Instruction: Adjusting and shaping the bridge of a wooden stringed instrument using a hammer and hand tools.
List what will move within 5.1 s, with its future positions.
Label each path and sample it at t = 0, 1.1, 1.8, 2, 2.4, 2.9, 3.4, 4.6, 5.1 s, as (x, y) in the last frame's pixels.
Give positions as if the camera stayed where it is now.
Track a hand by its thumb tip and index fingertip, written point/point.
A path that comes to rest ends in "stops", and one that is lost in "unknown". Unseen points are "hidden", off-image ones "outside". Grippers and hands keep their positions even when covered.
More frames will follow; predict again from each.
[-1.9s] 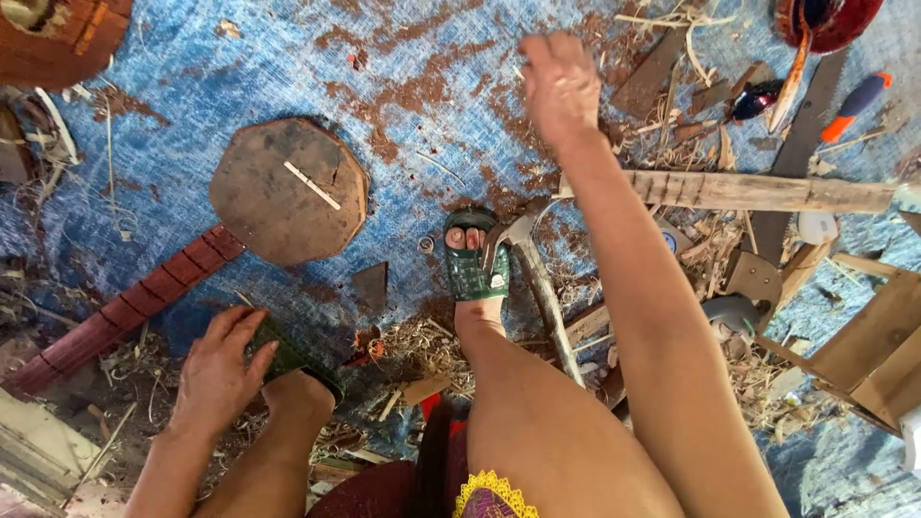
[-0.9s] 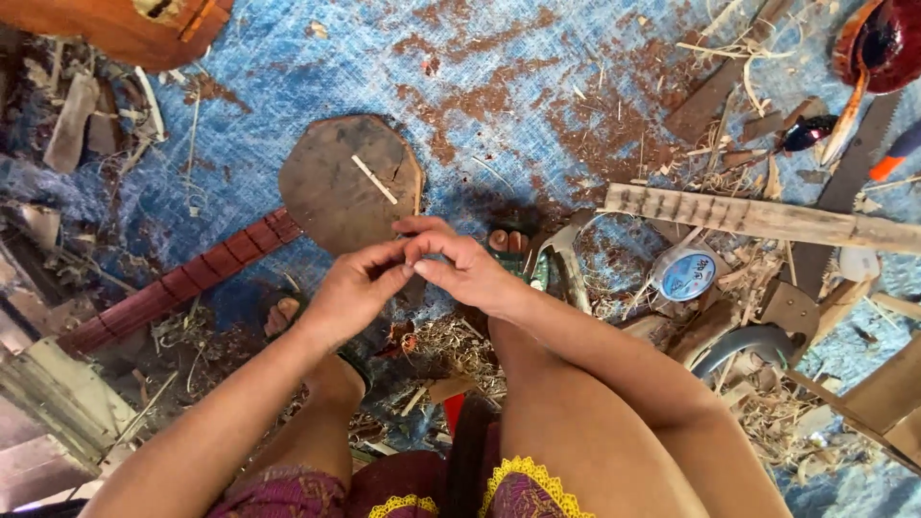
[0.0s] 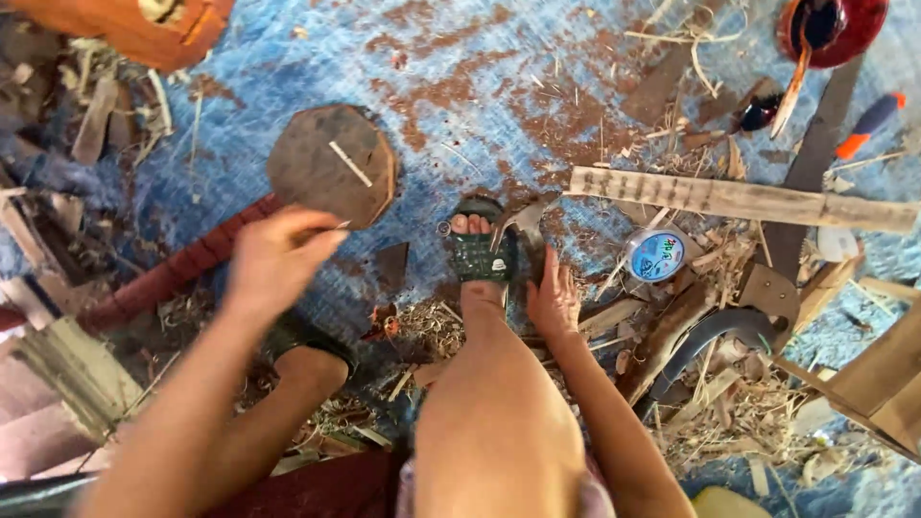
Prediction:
claw hammer with wooden handle: (535, 256) (573, 287) (558, 238) (565, 233) (562, 234) (560, 230) stops
small flat dark trapezoid wood piece: (391, 266) (483, 200) (520, 171) (522, 170) (526, 173) (528, 171) stops
small thin metal nail: (343, 224) hidden (510, 171) (512, 166) hidden hidden hidden hidden hidden
left hand: (340, 242)/(338, 227) (480, 217)/(479, 216) (507, 178)/(507, 165) (505, 179)/(506, 167) (514, 171)/(511, 165) (521, 175)/(521, 169) (517, 161)/(517, 151) (514, 165)/(514, 157) (512, 163)/(514, 160)
right hand: (529, 286)/(551, 247) (553, 308)/(560, 313) (544, 249)/(559, 214) (553, 246)/(562, 230) (548, 246)/(562, 222) (547, 244)/(561, 223) (548, 242)/(555, 235) (550, 231)/(569, 205) (545, 238)/(566, 205)

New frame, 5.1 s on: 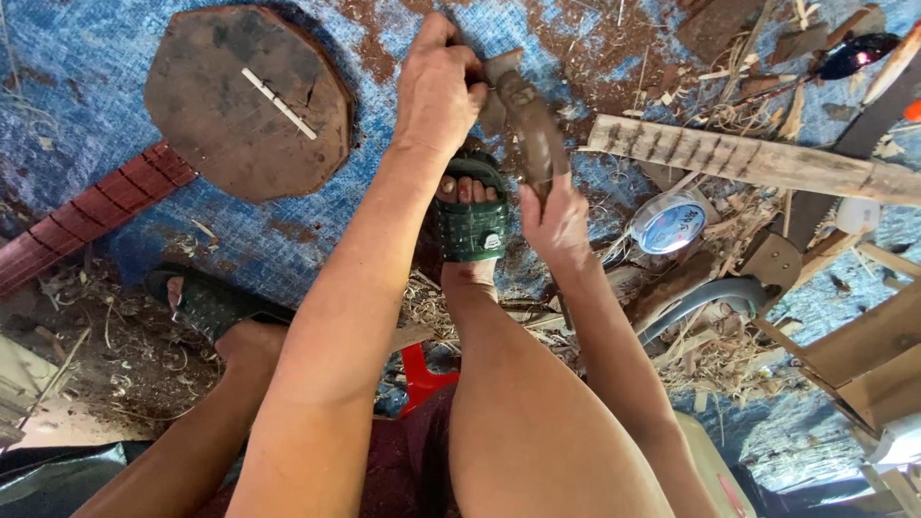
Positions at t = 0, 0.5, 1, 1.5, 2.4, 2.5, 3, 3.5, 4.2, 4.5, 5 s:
claw hammer with wooden handle: (543, 170) (558, 184) (550, 173) (543, 159) (548, 162) (547, 162) (546, 162) (547, 164) (544, 164) (545, 165) (536, 159)
right hand: (528, 183)/(551, 137) (540, 201)/(548, 196) (536, 192)/(555, 152) (531, 171)/(550, 126) (531, 178)/(556, 138) (533, 178)/(554, 138) (532, 179)/(559, 138) (530, 182)/(560, 143) (527, 183)/(553, 138) (527, 187)/(546, 147) (528, 172)/(542, 131)

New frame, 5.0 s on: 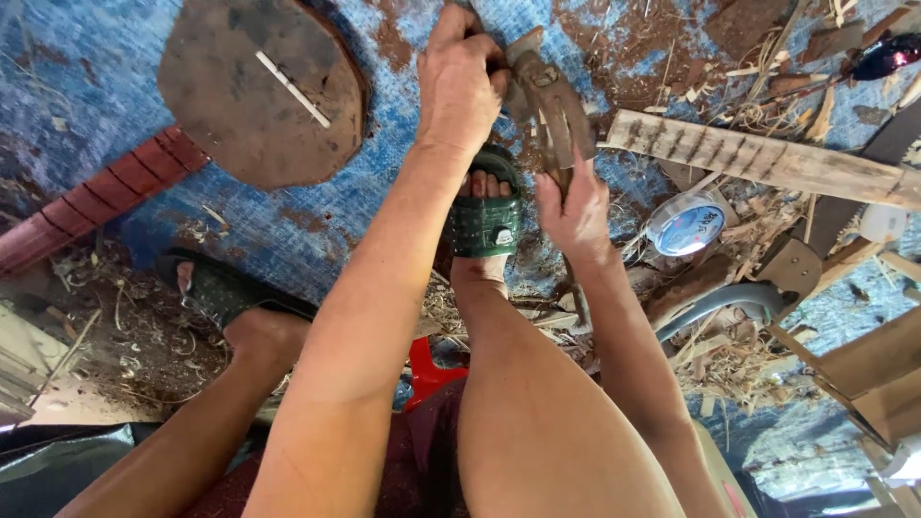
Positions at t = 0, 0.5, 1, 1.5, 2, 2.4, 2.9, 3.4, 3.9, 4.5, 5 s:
claw hammer with wooden handle: (555, 155) (568, 149) (589, 158) (610, 163) (656, 188) (640, 188) (569, 227) (573, 221) (570, 226) (577, 229) (579, 221)
small flat dark trapezoid wood piece: (515, 60) (519, 70) (522, 71) (521, 70) (522, 74) (527, 82) (530, 60) (519, 52) (515, 92) (526, 108) (506, 107)
left hand: (495, 71)/(499, 61) (502, 73)/(497, 62) (496, 70)/(500, 65) (491, 56)/(499, 56) (511, 64)/(501, 58) (525, 62)/(529, 57) (510, 51)/(503, 54) (515, 58)/(504, 64) (492, 69)/(488, 69) (520, 62)/(547, 60) (475, 90)/(501, 79)
right hand: (546, 168)/(563, 126) (555, 162)/(569, 130) (567, 184)/(571, 171) (584, 188)/(610, 159) (628, 206)/(639, 195) (611, 210)/(622, 194) (553, 244)/(558, 243) (553, 238)/(568, 250) (550, 241)/(562, 222) (558, 245)/(574, 219) (560, 239)/(573, 214)

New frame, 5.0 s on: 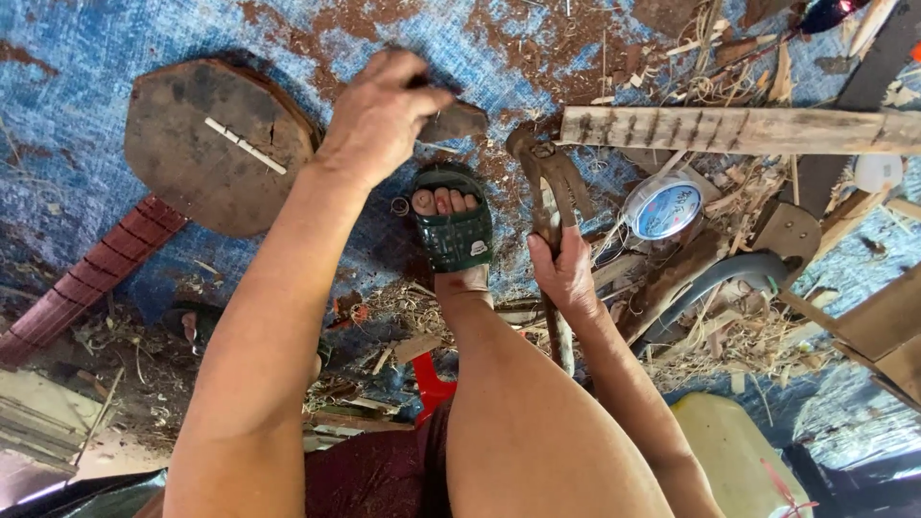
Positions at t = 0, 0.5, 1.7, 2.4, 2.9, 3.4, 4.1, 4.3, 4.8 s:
claw hammer with wooden handle: (548, 219) (546, 218) (528, 210) (561, 196) (524, 209) (519, 207) stops
left hand: (423, 112)/(445, 97) (436, 113)/(443, 109) (452, 131)/(441, 125) (444, 142)/(436, 128) (439, 135)/(438, 132) stops
right hand: (533, 239)/(542, 213) (532, 239)/(540, 233) (513, 228)/(521, 200) (542, 216)/(554, 181) (513, 233)/(525, 190) (508, 226)/(517, 188) (506, 225)/(523, 184) (507, 225)/(521, 187) (507, 231)/(510, 208)

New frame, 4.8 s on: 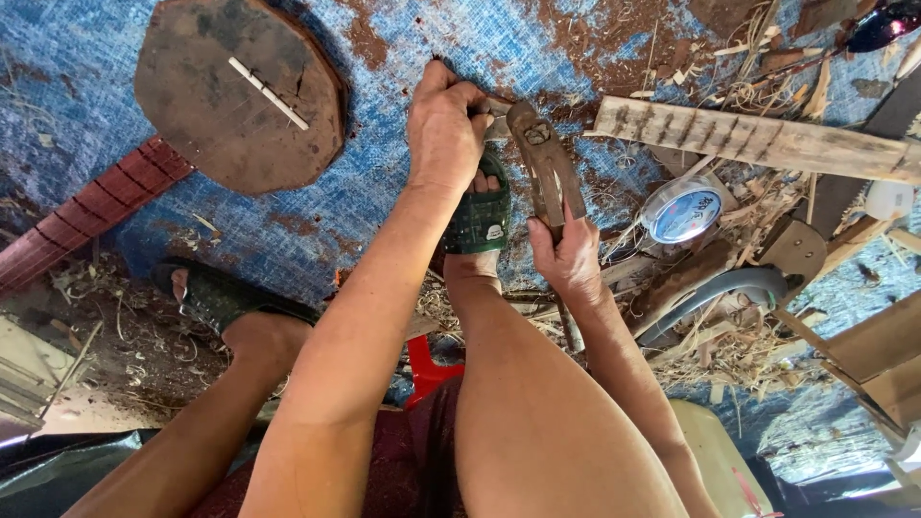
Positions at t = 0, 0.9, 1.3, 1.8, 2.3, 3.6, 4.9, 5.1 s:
claw hammer with wooden handle: (548, 199) (560, 197) (555, 194) (553, 199) (555, 196) (550, 195) (564, 213) (550, 198)
right hand: (536, 222)/(541, 199) (545, 211)/(558, 177) (541, 207)/(549, 178) (537, 219)/(549, 226) (539, 213)/(550, 198) (538, 210)/(560, 170) (547, 233)/(557, 189) (537, 213)/(544, 205)

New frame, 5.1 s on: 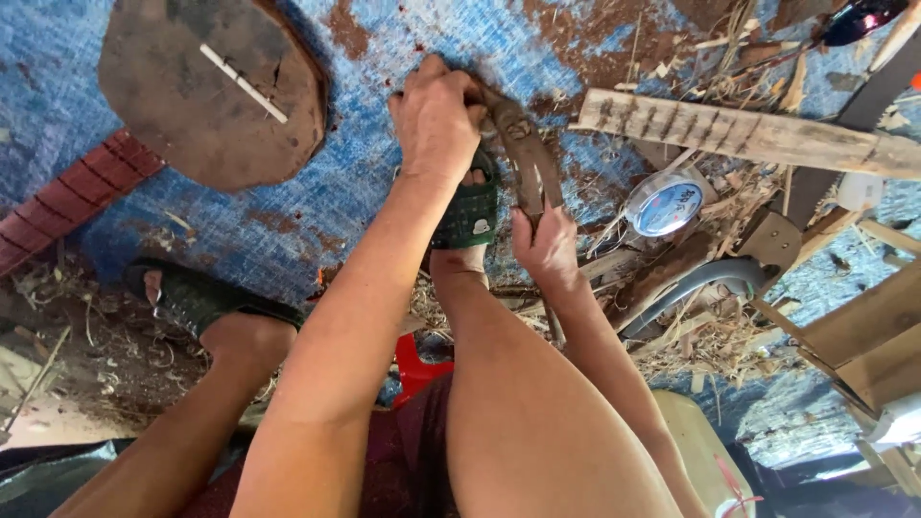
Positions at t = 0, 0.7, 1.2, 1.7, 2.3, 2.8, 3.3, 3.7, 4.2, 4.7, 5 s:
claw hammer with wooden handle: (532, 196) (541, 204) (539, 203) (541, 198) (551, 210) (536, 195) (541, 195) (539, 190) (541, 199) (541, 201) (543, 216)
right hand: (520, 211)/(527, 202) (528, 226)/(541, 198) (527, 223)/(535, 222) (526, 214)/(534, 203) (533, 229)/(539, 220) (522, 212)/(534, 187) (528, 219)/(539, 213) (526, 210)/(532, 209) (525, 222)/(533, 238) (526, 222)/(539, 234) (528, 230)/(542, 191)

